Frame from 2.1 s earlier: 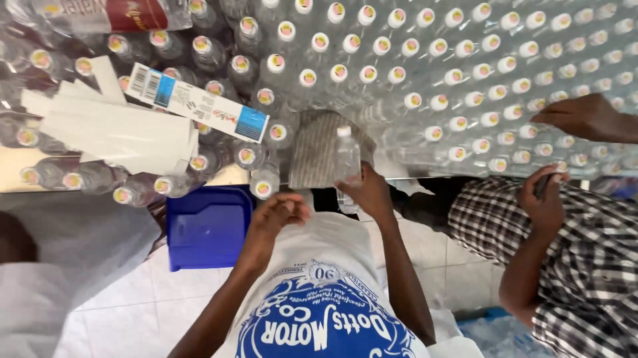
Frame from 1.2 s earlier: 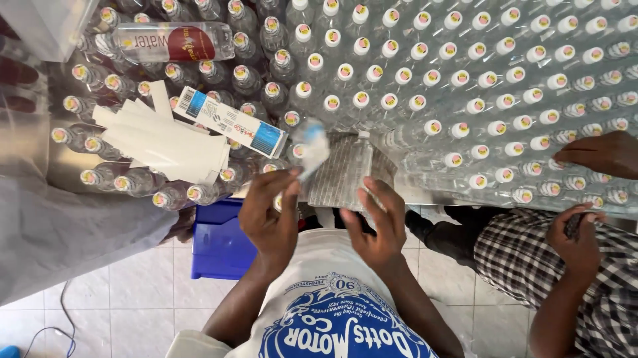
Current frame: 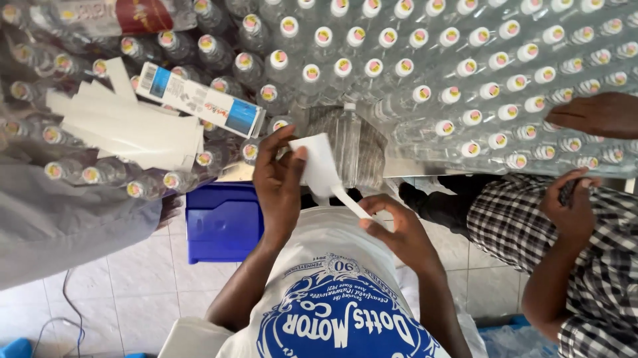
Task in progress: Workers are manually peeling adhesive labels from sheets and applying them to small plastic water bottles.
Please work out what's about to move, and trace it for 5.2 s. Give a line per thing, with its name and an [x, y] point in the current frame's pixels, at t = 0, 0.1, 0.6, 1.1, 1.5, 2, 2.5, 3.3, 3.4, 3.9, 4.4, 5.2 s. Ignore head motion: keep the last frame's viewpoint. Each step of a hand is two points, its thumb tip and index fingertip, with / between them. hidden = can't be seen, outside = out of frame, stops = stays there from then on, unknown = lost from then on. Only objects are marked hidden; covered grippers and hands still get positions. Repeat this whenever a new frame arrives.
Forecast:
blue and white adhesive label: [321, 169] [332, 175] [360, 179] [328, 200] [318, 190] [308, 198] [362, 174] [337, 178] [342, 178] [358, 171] [345, 171] [346, 171]
white backing paper strip: hidden hidden hidden hidden [282, 180] [196, 156] [128, 136] [142, 126] stops
left hand: [296, 154]/[290, 129] [318, 162]/[304, 133] [316, 196]/[328, 182] [309, 197]/[329, 186] [289, 216]/[311, 155] [286, 184]/[320, 163] [47, 121]/[38, 106] [331, 175]/[331, 156] [340, 177]/[331, 147] [353, 196]/[349, 183] [334, 174]/[329, 180] [340, 170]/[333, 182]
right hand: [365, 219]/[369, 206] [373, 215]/[373, 196] [384, 192]/[387, 183] [337, 205]/[337, 198] [334, 193]/[335, 181] [315, 203]/[314, 193] [408, 176]/[408, 166] [381, 217]/[369, 212] [386, 225]/[376, 209] [370, 174]/[370, 179] [359, 174]/[357, 179] [356, 170]/[358, 172]

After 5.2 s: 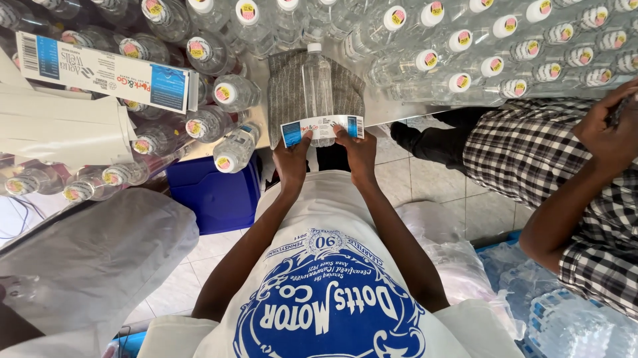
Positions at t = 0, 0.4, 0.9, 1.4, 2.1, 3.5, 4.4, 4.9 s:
clear water bottle with white cap: [318, 93] [318, 93] [344, 106] [295, 117] [365, 118] [522, 23] hidden hidden
blue and white adhesive label: [322, 128] [320, 126] [351, 154] [349, 131] hidden [407, 66] hidden hidden
left hand: [314, 129]/[308, 144] [311, 133]/[306, 148] [307, 160]/[294, 131] [302, 106]/[279, 74] [390, 150]/[376, 84] [375, 143]/[353, 90] [336, 37]/[353, 52] [348, 77]/[341, 63]
right hand: [333, 125]/[336, 127] [330, 128]/[337, 122] [349, 164]/[374, 138] [344, 168]/[386, 140] [358, 167]/[367, 98] [489, 105]/outside outside outside

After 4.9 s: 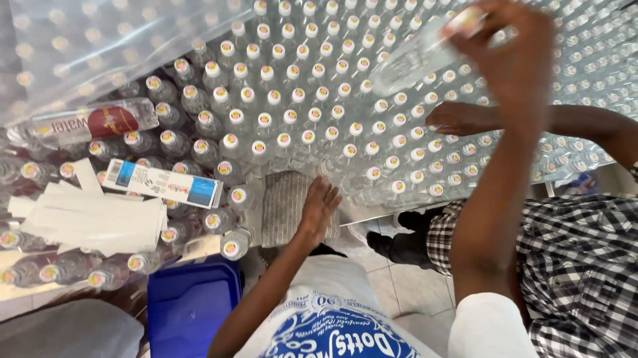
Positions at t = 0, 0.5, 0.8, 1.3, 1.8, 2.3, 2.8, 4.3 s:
clear water bottle with white cap: [424, 55] [325, 191] [312, 209] [311, 204] stops
blue and white adhesive label: [161, 183] [161, 183] [161, 183] [169, 180] [314, 232] [322, 246] [283, 230] [323, 215]
left hand: [325, 183]/[319, 176] [259, 229]/[258, 212] [218, 207]/[212, 194] [210, 208]/[211, 200] [284, 239]/[276, 230] [312, 244]/[313, 232] [267, 222]/[253, 204] [19, 225]/[7, 218]
right hand: [445, 40]/[468, 20] [327, 219]/[335, 198] [301, 218]/[319, 217] [303, 208]/[322, 195] [285, 244]/[300, 222] [323, 240]/[327, 228] [336, 236]/[333, 224] [361, 211]/[359, 211]

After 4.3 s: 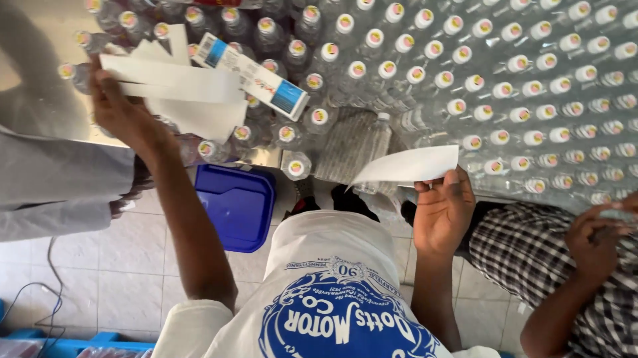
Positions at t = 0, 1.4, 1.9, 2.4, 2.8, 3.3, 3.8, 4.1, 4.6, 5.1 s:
clear water bottle with white cap: [374, 149] [374, 149] [374, 149] [374, 149] [374, 149] [386, 153] [357, 150] [370, 161] [428, 184] [484, 180]
blue and white adhesive label: [407, 166] [382, 177] [373, 174] [374, 174] [374, 175] [392, 182] [409, 172] [400, 190] [433, 165] [478, 131]
white backing paper strip: [169, 80] [185, 89] stops
left hand: [110, 74]/[100, 63] [361, 179]/[355, 181] [354, 177]/[346, 182] [360, 174]/[355, 176] [363, 173]/[358, 175] [373, 180]/[360, 173] [374, 133]/[355, 119] [392, 149]/[376, 129] [449, 220]/[442, 143] [422, 177]/[426, 148]
right hand: [451, 177]/[446, 176] [395, 187]/[388, 193] [386, 179]/[387, 180] [385, 181]/[386, 181] [382, 180]/[383, 181] [382, 194]/[403, 186] [380, 200]/[412, 182] [384, 196]/[397, 162] [406, 196]/[460, 169] [457, 193]/[509, 167]

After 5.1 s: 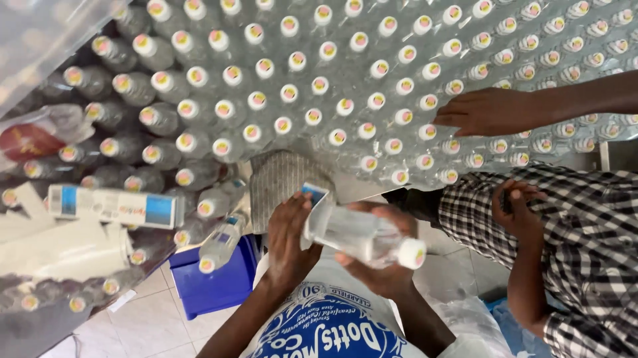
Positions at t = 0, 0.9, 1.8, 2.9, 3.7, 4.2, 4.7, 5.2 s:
clear water bottle with white cap: [361, 235] [391, 218] hidden hidden hidden hidden hidden hidden
clear water bottle with white cap: hidden hidden [353, 93] hidden [284, 198] [285, 190] [270, 204] [247, 218]
blue and white adhesive label: [316, 211] [341, 182] hidden hidden hidden hidden hidden hidden
gray striped cloth: [287, 184] [287, 184] [287, 184] [287, 184] [287, 184] [284, 197] [262, 205] [246, 210]
left hand: [326, 227]/[309, 208] [304, 201]/[296, 187] [302, 191]/[293, 189] [293, 198]/[284, 196] [263, 227]/[264, 209] [263, 217]/[251, 198] [275, 217]/[276, 208] [272, 209]/[265, 191]
right hand: [340, 258]/[377, 216] [527, 215]/[524, 206] [344, 71]/[344, 60] unknown

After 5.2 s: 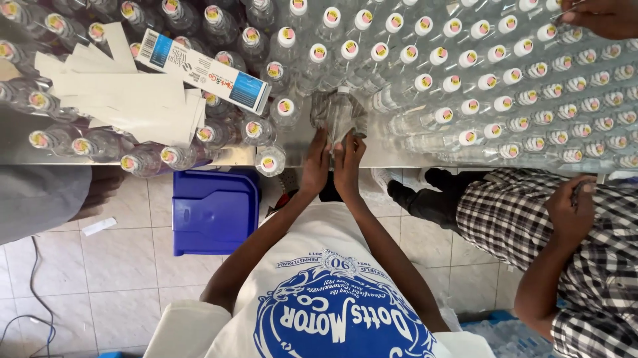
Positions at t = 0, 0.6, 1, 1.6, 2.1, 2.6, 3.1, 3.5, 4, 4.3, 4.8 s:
clear water bottle with white cap: [340, 121] [327, 140] [298, 145] stops
blue and white adhesive label: [202, 71] [202, 71] [202, 71] [202, 71] [223, 81] [292, 152] [289, 161] [285, 161] [298, 161] [309, 190] [312, 173]
gray striped cloth: [338, 115] [328, 126] [327, 143] [238, 198] stops
left hand: [329, 144]/[326, 125] [327, 139]/[328, 121] [314, 153]/[311, 135] [338, 193]/[338, 181] [303, 189]/[310, 175] [245, 149]/[257, 136] [264, 162]/[257, 128] [266, 159]/[267, 146] [285, 156]/[284, 145] [295, 167]/[293, 157] [299, 172]/[295, 163]
right hand: [339, 145]/[349, 129] [350, 137]/[356, 128] [380, 159]/[383, 154] [317, 123]/[296, 112] [285, 99]/[276, 97] [347, 164]/[355, 152] [277, 168]/[283, 136] [272, 171]/[269, 142] [290, 169]/[282, 147] [301, 159]/[289, 145] [314, 158]/[301, 158]

